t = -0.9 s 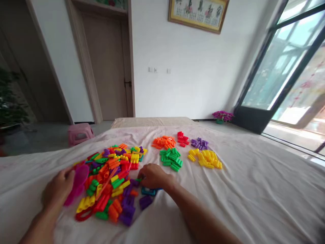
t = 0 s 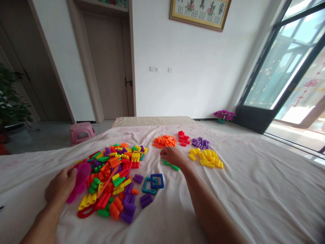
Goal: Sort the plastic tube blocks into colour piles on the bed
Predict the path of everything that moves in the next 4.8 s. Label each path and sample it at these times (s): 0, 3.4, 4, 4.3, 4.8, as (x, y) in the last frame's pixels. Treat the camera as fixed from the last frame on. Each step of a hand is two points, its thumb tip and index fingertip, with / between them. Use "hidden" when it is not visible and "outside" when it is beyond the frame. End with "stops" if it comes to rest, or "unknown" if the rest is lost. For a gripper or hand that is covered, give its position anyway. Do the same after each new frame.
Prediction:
magenta flower-shaped plate: (80, 182) hidden (86, 173) (81, 179) (81, 179)
purple triple-tube block: (128, 213) (128, 213) (128, 213) (127, 212) (150, 194)
teal square frame tile: (150, 186) (150, 186) (150, 186) (150, 186) (152, 178)
right hand: (164, 157)/(162, 156) (186, 142)/(186, 139) (175, 147)/(172, 144) (165, 156)/(162, 154) (159, 163)/(155, 164)

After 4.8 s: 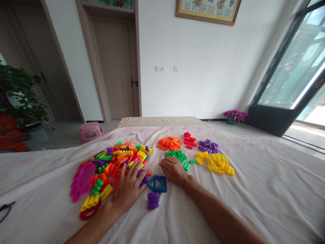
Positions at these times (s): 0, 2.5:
left hand: (144, 182)/(148, 170) (85, 165)/(84, 163)
right hand: (162, 167)/(159, 167) (174, 150)/(171, 149)

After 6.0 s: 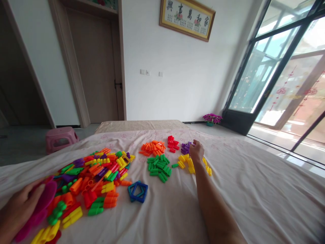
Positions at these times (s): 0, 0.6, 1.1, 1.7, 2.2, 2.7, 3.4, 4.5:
magenta flower-shaped plate: hidden (39, 208) (39, 208) (40, 207) (39, 207) (39, 207) (40, 206) (13, 210)
orange triple-tube block: (111, 199) (111, 199) (111, 199) (107, 201) (104, 206) (108, 202) (144, 149) hidden
right hand: (191, 145)/(193, 140) (122, 186)/(124, 184) (111, 203)/(118, 195) (112, 199)/(113, 191) (106, 215)/(110, 202) (109, 209)/(112, 196) (148, 147)/(146, 144) (115, 176)/(111, 173)

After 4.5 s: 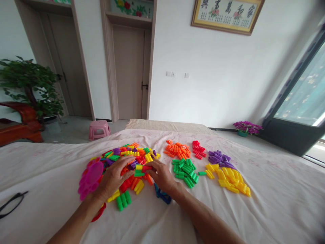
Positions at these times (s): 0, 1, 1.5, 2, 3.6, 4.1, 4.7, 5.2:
red tube block: (147, 168) (180, 147) (201, 149) hidden hidden hidden hidden hidden
small yellow tube: hidden hidden hidden hidden hidden hidden (155, 155) (195, 156)
left hand: (132, 170)/(135, 159) (114, 154)/(115, 149) unknown
right hand: (147, 170)/(143, 167) (179, 148)/(178, 147) (202, 152)/(203, 147) (160, 163)/(156, 161) (203, 150)/(201, 150) (152, 164)/(147, 155) (154, 157)/(152, 157) (197, 154)/(194, 152)

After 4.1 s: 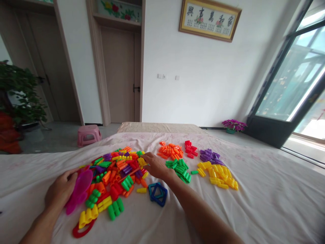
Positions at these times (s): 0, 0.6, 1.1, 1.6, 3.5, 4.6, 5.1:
small yellow tube: hidden (148, 158) (187, 156) hidden hidden hidden hidden
small yellow tube: hidden hidden hidden hidden (146, 175) (146, 173) (191, 151)
right hand: (145, 168)/(140, 158) (147, 160)/(145, 160) (189, 153)/(186, 152) (193, 162)/(188, 161) (216, 166)/(216, 160) (149, 176)/(149, 174) (193, 153)/(194, 152)

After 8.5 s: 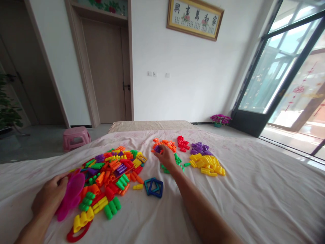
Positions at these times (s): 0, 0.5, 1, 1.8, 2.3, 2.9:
short purple tube block: (158, 149) (195, 144) hidden hidden hidden hidden
yellow and teal triangle tiles: (142, 158) (142, 158) (142, 158) (148, 157) (148, 173) (146, 179)
right hand: (156, 153)/(157, 148) (190, 143)/(193, 140) (160, 153)/(157, 149) (149, 157)/(149, 157) (154, 170)/(146, 170) (142, 171)/(140, 169)

